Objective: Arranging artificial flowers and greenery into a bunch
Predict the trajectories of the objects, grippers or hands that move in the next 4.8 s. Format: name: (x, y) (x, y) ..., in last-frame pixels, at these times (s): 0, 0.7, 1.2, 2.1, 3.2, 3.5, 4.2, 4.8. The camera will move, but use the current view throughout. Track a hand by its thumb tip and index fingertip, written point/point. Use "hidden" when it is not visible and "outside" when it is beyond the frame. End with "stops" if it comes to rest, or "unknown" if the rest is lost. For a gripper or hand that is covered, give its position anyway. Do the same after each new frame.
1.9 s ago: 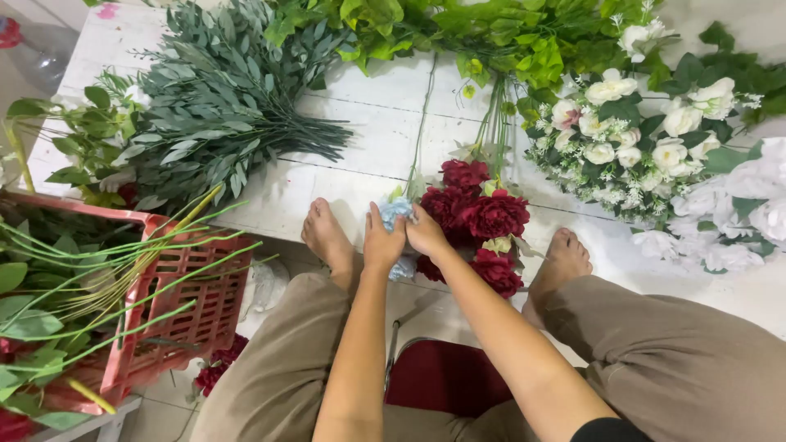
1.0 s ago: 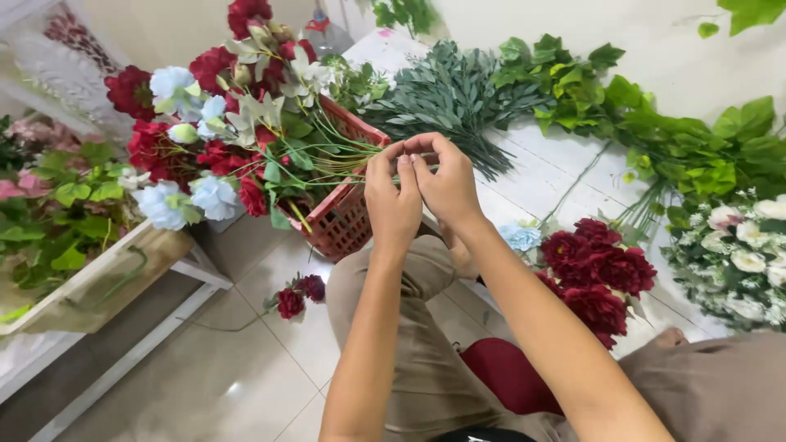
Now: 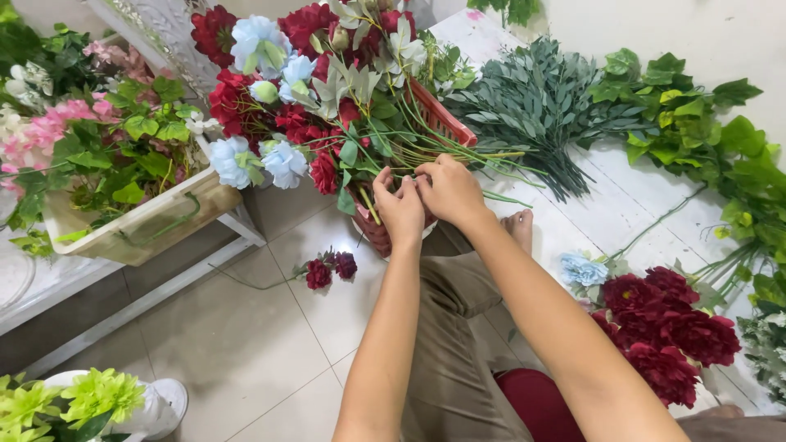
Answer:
light blue flower stem with two blooms and a bud: (295, 81) (310, 82) outside outside outside outside outside outside
left hand: (410, 178)/(388, 168) (427, 170)/(404, 145) (563, 128)/(552, 99) outside outside outside outside outside
right hand: (422, 182)/(420, 176) (438, 184)/(436, 176) (548, 194)/(559, 179) outside outside outside outside outside

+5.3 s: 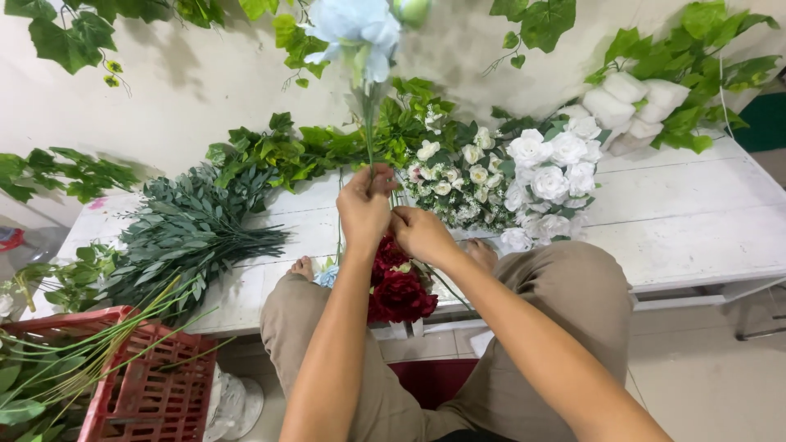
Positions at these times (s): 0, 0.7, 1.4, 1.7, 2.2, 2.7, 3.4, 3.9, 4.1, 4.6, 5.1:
light blue flower stem with two blooms and a bud: (367, 88) (322, 92) (361, 94) (330, 93) (344, 94) (302, 93) (293, 127) (288, 89) (291, 89) (300, 97) (356, 97)
left hand: (380, 178)/(387, 169) (368, 162)/(367, 148) (384, 180)/(391, 169) (373, 174)/(377, 158) (375, 173)/(379, 160) (354, 168)/(357, 158) (363, 169)/(355, 159) (358, 166)/(357, 151) (356, 167)/(357, 154) (340, 157)/(340, 140) (386, 174)/(387, 163)
right hand: (391, 218)/(388, 227) (396, 208)/(393, 225) (400, 212)/(400, 231) (399, 213)/(400, 238) (393, 215)/(400, 238) (393, 223)/(402, 239) (398, 220)/(391, 219) (400, 228)/(397, 248) (397, 231)/(395, 250) (391, 235)/(386, 253) (396, 223)/(389, 215)

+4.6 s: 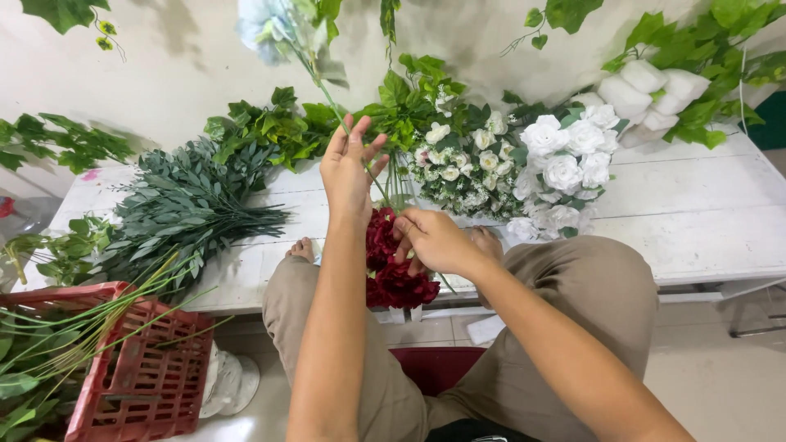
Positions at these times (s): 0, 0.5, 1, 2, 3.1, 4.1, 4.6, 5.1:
light blue flower stem with two blooms and a bud: (309, 66) (371, 70) (361, 83) (398, 109) (460, 137) (458, 134) (471, 128) (456, 144)
left hand: (350, 135)/(350, 117) (399, 156)/(400, 144) (393, 164)/(389, 144) (395, 161)/(404, 156) (459, 208)/(455, 202) (448, 193)/(460, 198) (446, 186)/(458, 201) (443, 197)/(453, 211)
right hand: (402, 222)/(396, 240) (408, 209)/(400, 200) (411, 206)/(403, 210) (418, 196)/(418, 189) (472, 137)/(470, 145) (471, 138)/(477, 123) (470, 127)/(470, 116) (457, 140)/(456, 128)

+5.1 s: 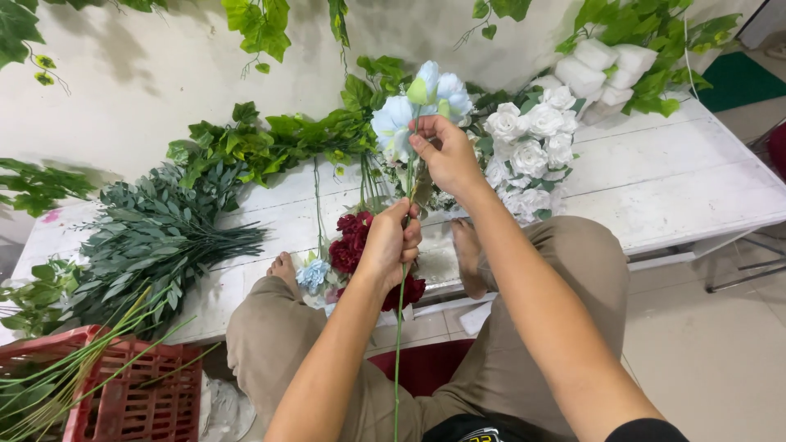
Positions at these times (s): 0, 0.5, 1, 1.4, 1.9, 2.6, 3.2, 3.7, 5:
light blue flower stem with two blooms and a bud: (410, 142) (416, 136) (417, 144) (423, 146) (383, 131) (376, 131) (430, 134) (440, 137) (383, 134)
left hand: (403, 198)/(414, 211) (404, 197)/(415, 212) (409, 201)/(422, 216) (414, 202)/(427, 219) (375, 183)/(390, 196) (384, 181)/(392, 185) (417, 187)/(421, 208) (424, 193)/(429, 217) (385, 188)/(388, 188)
right hand: (412, 137)/(410, 126) (426, 122)/(422, 121) (421, 128)/(423, 124) (421, 128)/(427, 126) (400, 156)/(402, 155) (399, 144)/(394, 145) (443, 109)/(442, 102) (459, 94)/(450, 111) (390, 172)/(394, 167)

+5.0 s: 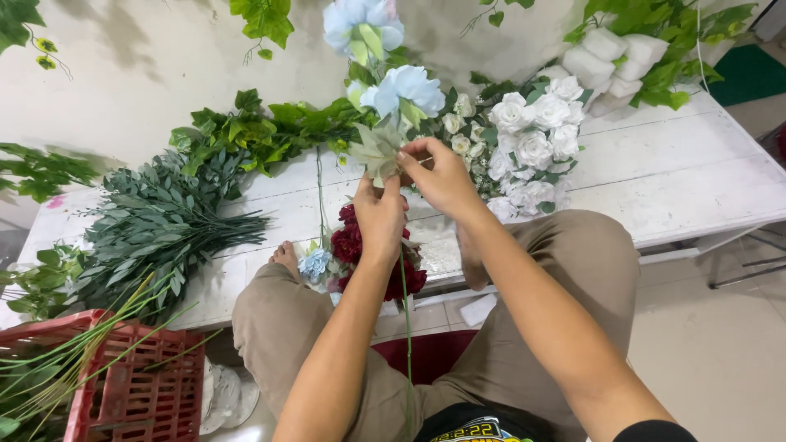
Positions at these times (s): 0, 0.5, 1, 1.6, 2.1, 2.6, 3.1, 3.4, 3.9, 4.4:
light blue flower stem with two blooms and a bud: (388, 120) (386, 121) (373, 123) (389, 124) (389, 120) (409, 118) (411, 121) (414, 119) (423, 118) (430, 117)
left hand: (390, 175)/(393, 175) (382, 172)/(387, 168) (369, 172)/(374, 173) (383, 174)/(375, 174) (385, 173)/(372, 161) (409, 167)/(401, 150) (410, 168)/(410, 145) (410, 173)/(407, 148) (417, 174)/(418, 150) (428, 176)/(430, 153)
right hand: (395, 159)/(399, 154) (397, 167)/(400, 151) (408, 170)/(428, 152) (415, 171)/(398, 154) (403, 162)/(400, 141) (417, 137)/(412, 133) (435, 130)/(431, 119) (421, 131)/(416, 118) (434, 112)/(427, 126) (441, 112)/(434, 131)

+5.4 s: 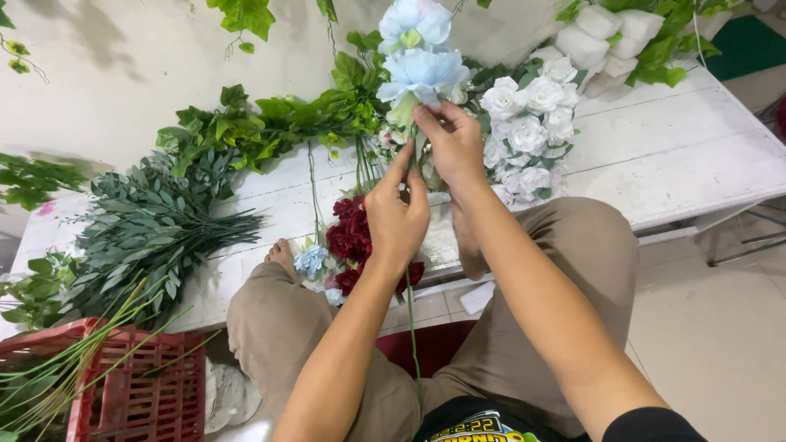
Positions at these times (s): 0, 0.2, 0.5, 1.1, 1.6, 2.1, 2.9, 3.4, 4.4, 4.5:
light blue flower stem with two blooms and a bud: (411, 110) (396, 112) (377, 117) (350, 107) (340, 107) (316, 113) (325, 111) (336, 113) (381, 153) (385, 226)
left hand: (412, 171)/(411, 139) (388, 173)/(395, 140) (380, 173)/(366, 155) (363, 150)/(354, 141) (369, 154)/(373, 151) (355, 162)/(355, 154) (359, 162)/(361, 155) (364, 163)/(363, 158) (385, 149)/(380, 149) (384, 151)/(377, 153)
right hand: (412, 112)/(418, 108) (409, 113)/(413, 107) (406, 140)/(410, 109) (384, 211)/(386, 201) (386, 204)/(383, 198) (375, 211)/(372, 203) (375, 210)/(373, 206) (383, 200)/(373, 193) (411, 152)/(396, 157) (380, 201)/(378, 183)

